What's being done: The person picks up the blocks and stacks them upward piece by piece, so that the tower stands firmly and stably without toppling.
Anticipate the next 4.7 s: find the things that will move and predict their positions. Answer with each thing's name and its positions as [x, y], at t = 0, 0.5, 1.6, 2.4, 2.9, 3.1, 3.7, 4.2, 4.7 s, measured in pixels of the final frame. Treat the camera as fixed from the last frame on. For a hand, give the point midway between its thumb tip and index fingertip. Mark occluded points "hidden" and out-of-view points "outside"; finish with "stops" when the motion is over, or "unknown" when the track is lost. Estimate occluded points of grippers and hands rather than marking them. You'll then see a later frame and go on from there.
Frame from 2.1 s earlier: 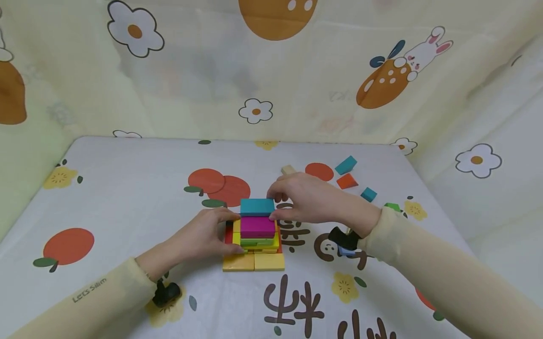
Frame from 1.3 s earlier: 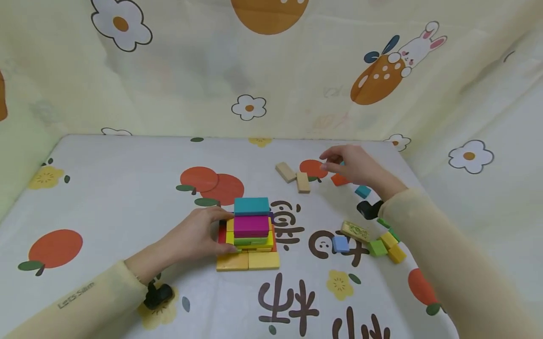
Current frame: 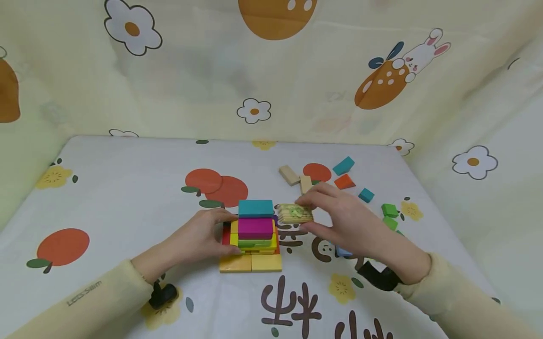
wooden block with green printed picture: [294, 214] [260, 225] stops
lime green cube: [382, 252] [382, 252] [382, 252] [382, 252] [382, 252] [382, 252] [382, 252] [381, 253] [315, 206]
right hand: [308, 217] [280, 230] [273, 215] [273, 216] [286, 202] [318, 187] [389, 207] [383, 253] [325, 210]

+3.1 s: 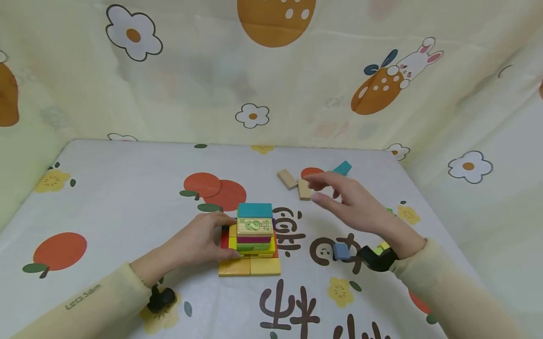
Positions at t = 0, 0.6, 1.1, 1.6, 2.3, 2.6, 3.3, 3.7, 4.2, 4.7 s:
lime green cube: [378, 250] [378, 250] [378, 256] [312, 209] [250, 203] [247, 206] stops
right hand: [316, 190] [386, 211] [380, 257] [323, 213] [262, 207] [261, 209] [278, 208] [278, 210] [278, 208] [273, 220]

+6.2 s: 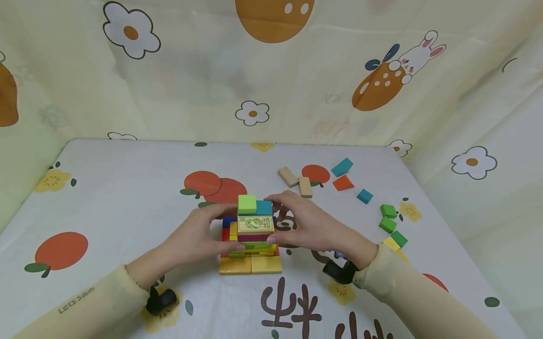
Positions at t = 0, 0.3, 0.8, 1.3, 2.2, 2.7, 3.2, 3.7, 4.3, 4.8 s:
light blue cube: [338, 254] [338, 254] [338, 254] [338, 254] [338, 254] [338, 254] [338, 254] [338, 254] [343, 249] [326, 223]
right hand: [275, 219] [274, 219] [274, 220] [275, 219] [274, 219] [275, 219] [274, 219] [341, 219] [350, 248] [335, 224]

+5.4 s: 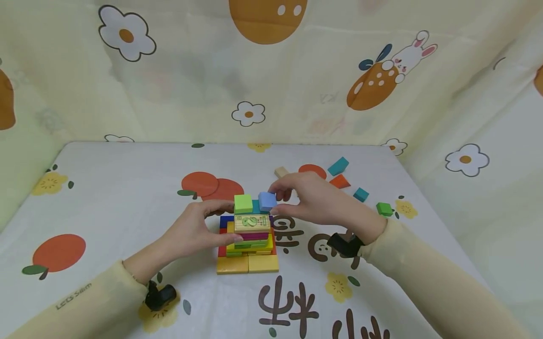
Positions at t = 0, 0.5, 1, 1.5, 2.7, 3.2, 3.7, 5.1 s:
golden yellow cube: hidden hidden hidden [395, 258] [304, 220] [268, 222] [267, 220] [260, 219]
right hand: [280, 204] [272, 205] [305, 190] [393, 243] [316, 225] [281, 223] [283, 221] [275, 221]

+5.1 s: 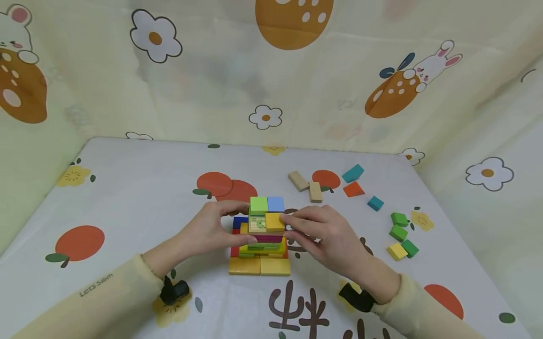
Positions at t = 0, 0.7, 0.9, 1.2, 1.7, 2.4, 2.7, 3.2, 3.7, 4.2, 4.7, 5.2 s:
golden yellow cube: [275, 222] [261, 221] stops
right hand: [290, 226] [277, 227] [275, 227] [275, 223] [264, 205] [285, 202] [285, 206] [285, 207] [285, 206] [294, 198] [307, 199] [323, 200]

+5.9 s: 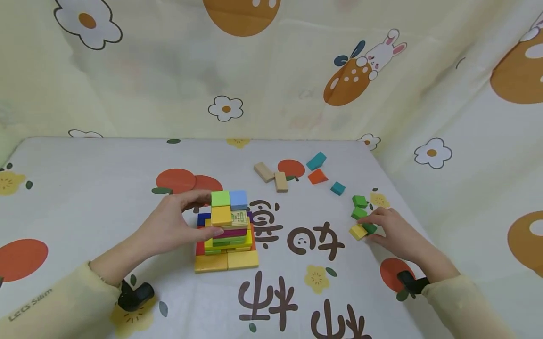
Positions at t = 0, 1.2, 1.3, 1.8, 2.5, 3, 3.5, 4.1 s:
pale yellow cube: [358, 232] [305, 232] [289, 224] [245, 214] [240, 214] stops
right hand: [365, 231] [314, 232] [302, 226] [259, 215] [255, 215] [254, 208] [251, 205] [323, 181]

